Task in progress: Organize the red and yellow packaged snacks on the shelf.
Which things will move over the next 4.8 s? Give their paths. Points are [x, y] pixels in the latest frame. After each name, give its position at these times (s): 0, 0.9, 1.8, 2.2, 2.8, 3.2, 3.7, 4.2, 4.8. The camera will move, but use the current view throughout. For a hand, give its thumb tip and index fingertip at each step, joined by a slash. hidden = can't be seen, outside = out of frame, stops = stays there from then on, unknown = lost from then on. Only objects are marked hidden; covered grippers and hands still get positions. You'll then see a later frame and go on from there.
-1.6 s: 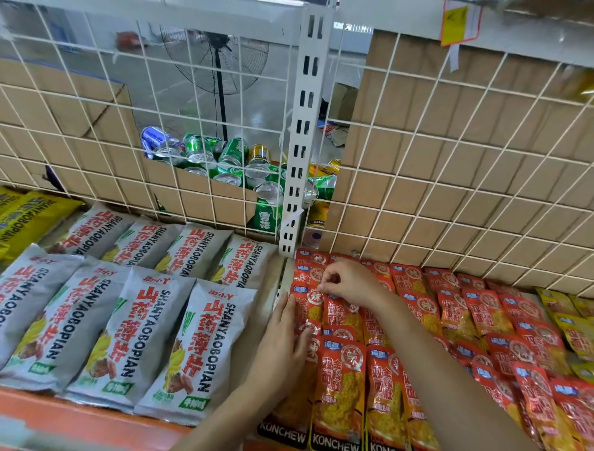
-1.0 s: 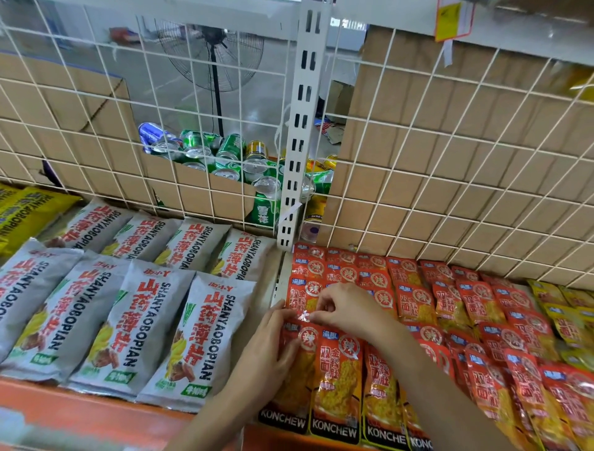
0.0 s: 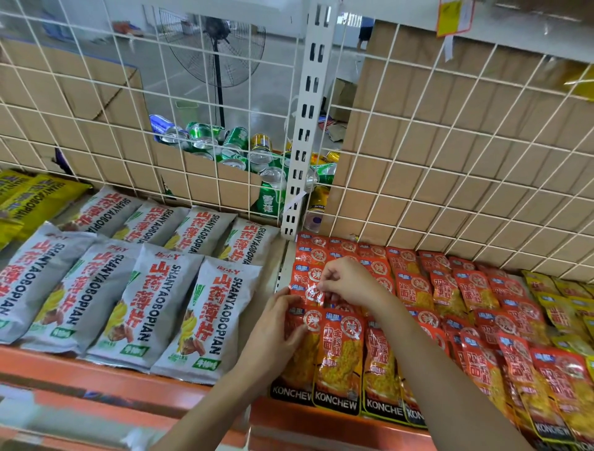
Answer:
left hand: [309, 318]/[302, 289] [309, 329]/[298, 286] [316, 342]/[294, 289] [307, 332]/[296, 289] [314, 326]/[289, 276] [313, 326]/[291, 278] [315, 326]/[292, 278] [336, 292]/[332, 261] [340, 300]/[337, 264]
right hand: [317, 284]/[319, 286] [322, 274]/[327, 275] [341, 309]/[340, 310] [334, 296]/[337, 294] [317, 283]/[314, 275] [315, 285]/[314, 277] [319, 278]/[318, 272] [350, 271]/[352, 264] [345, 265]/[352, 270]

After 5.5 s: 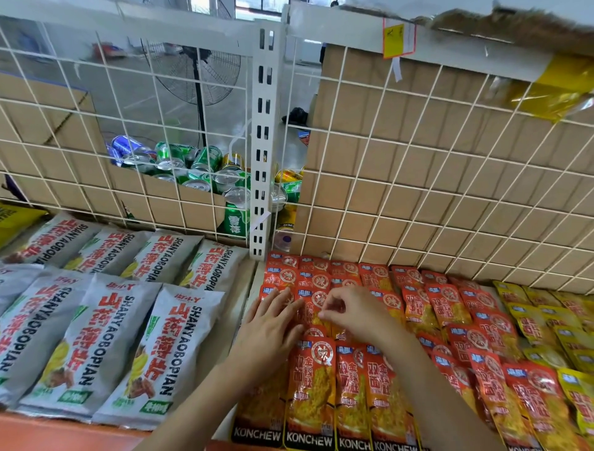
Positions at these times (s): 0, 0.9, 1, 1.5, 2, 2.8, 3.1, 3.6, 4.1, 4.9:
left hand: [304, 327]/[304, 287] [295, 285]/[307, 274] [295, 286]/[307, 274] [294, 291]/[299, 280] [277, 328]/[269, 292] [258, 343]/[261, 318] [262, 343]/[259, 320] [267, 343]/[264, 314] [287, 344]/[287, 325] [287, 352]/[287, 325]
right hand: [315, 311]/[321, 312] [317, 311]/[323, 312] [318, 309]/[323, 311] [320, 307]/[326, 310] [308, 318]/[312, 315] [307, 333]/[311, 335] [307, 332]/[310, 334] [306, 333]/[310, 336] [305, 334]/[311, 302] [303, 337]/[309, 304]

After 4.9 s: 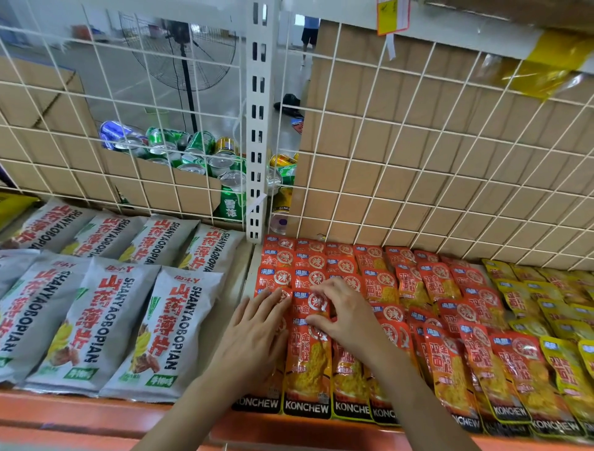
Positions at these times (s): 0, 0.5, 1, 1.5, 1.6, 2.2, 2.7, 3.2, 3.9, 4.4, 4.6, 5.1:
left hand: [286, 328]/[285, 304] [319, 302]/[319, 268] [333, 288]/[333, 262] [338, 287]/[334, 260] [339, 287]/[334, 260] [336, 286]/[332, 257] [334, 287]/[325, 252] [338, 290]/[330, 257] [343, 293]/[336, 263] [342, 291]/[336, 261] [335, 288]/[334, 258] [352, 308]/[353, 300]
right hand: [301, 313]/[306, 283] [355, 286]/[356, 272] [346, 257]/[344, 248] [349, 255]/[346, 256] [347, 254]/[344, 255] [345, 254]/[345, 254] [346, 272]/[352, 274] [347, 269]/[353, 272] [345, 256]/[350, 255] [344, 254]/[349, 254] [356, 247]/[358, 245] [364, 317]/[363, 312]

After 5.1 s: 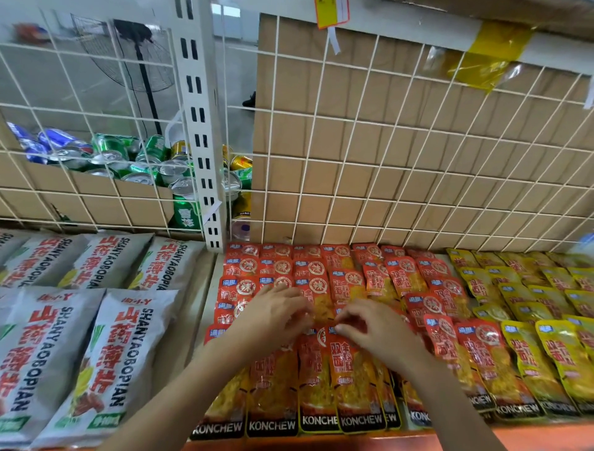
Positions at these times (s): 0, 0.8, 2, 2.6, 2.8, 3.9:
red KONCHEW snack packet: [355, 379] [371, 369] [367, 353] stops
red KONCHEW snack packet: [316, 379] [323, 370] [320, 377] [321, 371] [321, 356] [321, 322]
left hand: [317, 314]/[319, 304] [321, 314]/[334, 311] [327, 366]/[324, 320] [320, 320]/[333, 315] [319, 303]/[332, 302] [306, 290]/[308, 290]
right hand: [331, 322]/[330, 316] [359, 311]/[356, 306] [370, 314]/[380, 293] [369, 315]/[379, 294] [370, 315]/[379, 297] [368, 318]/[375, 302]

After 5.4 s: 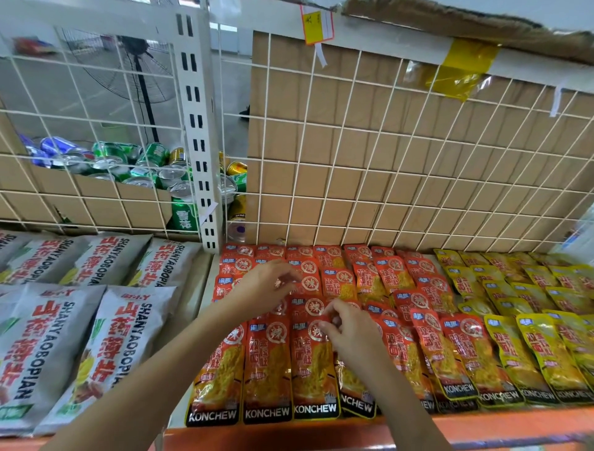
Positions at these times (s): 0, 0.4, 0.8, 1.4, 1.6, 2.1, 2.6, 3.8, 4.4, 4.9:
red KONCHEW snack packet: [355, 377] [355, 377] [355, 377] [373, 371] [372, 370] [395, 351] [401, 351] stops
left hand: [295, 282]/[302, 276] [273, 333]/[275, 315] [289, 363]/[279, 329] [326, 354]/[317, 322] [344, 361]/[331, 324] [336, 359]/[323, 331] [340, 354]/[324, 327] [330, 297]/[313, 263] stops
right hand: [316, 315]/[319, 312] [321, 312]/[321, 301] [313, 326]/[310, 315] [353, 321]/[349, 305] [356, 324]/[356, 305] [389, 301]/[386, 301] [396, 294]/[394, 286] [333, 260]/[338, 258] stops

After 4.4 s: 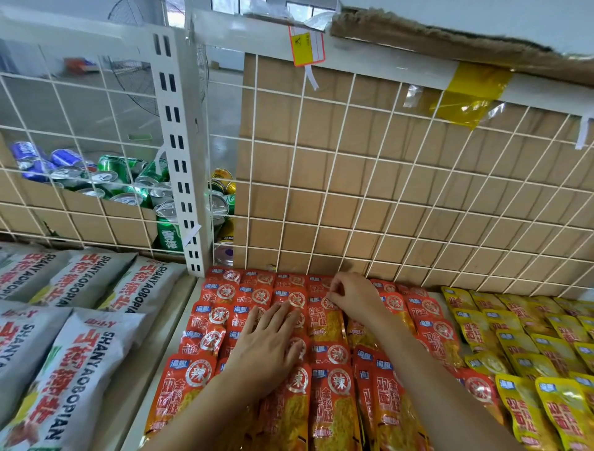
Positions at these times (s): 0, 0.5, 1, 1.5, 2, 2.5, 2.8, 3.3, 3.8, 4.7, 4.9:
red KONCHEW snack packet: [330, 355] [330, 355] [330, 355] [330, 355] [330, 355] [330, 355] [330, 355] [330, 354] [328, 353] [326, 325] [325, 326]
left hand: [309, 339]/[301, 297] [309, 340]/[302, 298] [308, 338]/[309, 297] [324, 332]/[326, 301] [334, 334]/[337, 306] [333, 334]/[337, 305] [332, 334]/[337, 304] [311, 327]/[318, 308] [308, 375]/[311, 331] [306, 370]/[314, 328] [306, 369]/[312, 330]
right hand: [325, 291]/[330, 291] [326, 290]/[330, 289] [328, 286]/[332, 288] [328, 283]/[330, 283] [331, 288]/[325, 278] [333, 288]/[324, 278] [338, 284]/[330, 272] [344, 332]/[344, 327] [338, 335]/[344, 339] [343, 300]/[343, 307] [342, 298]/[342, 301]

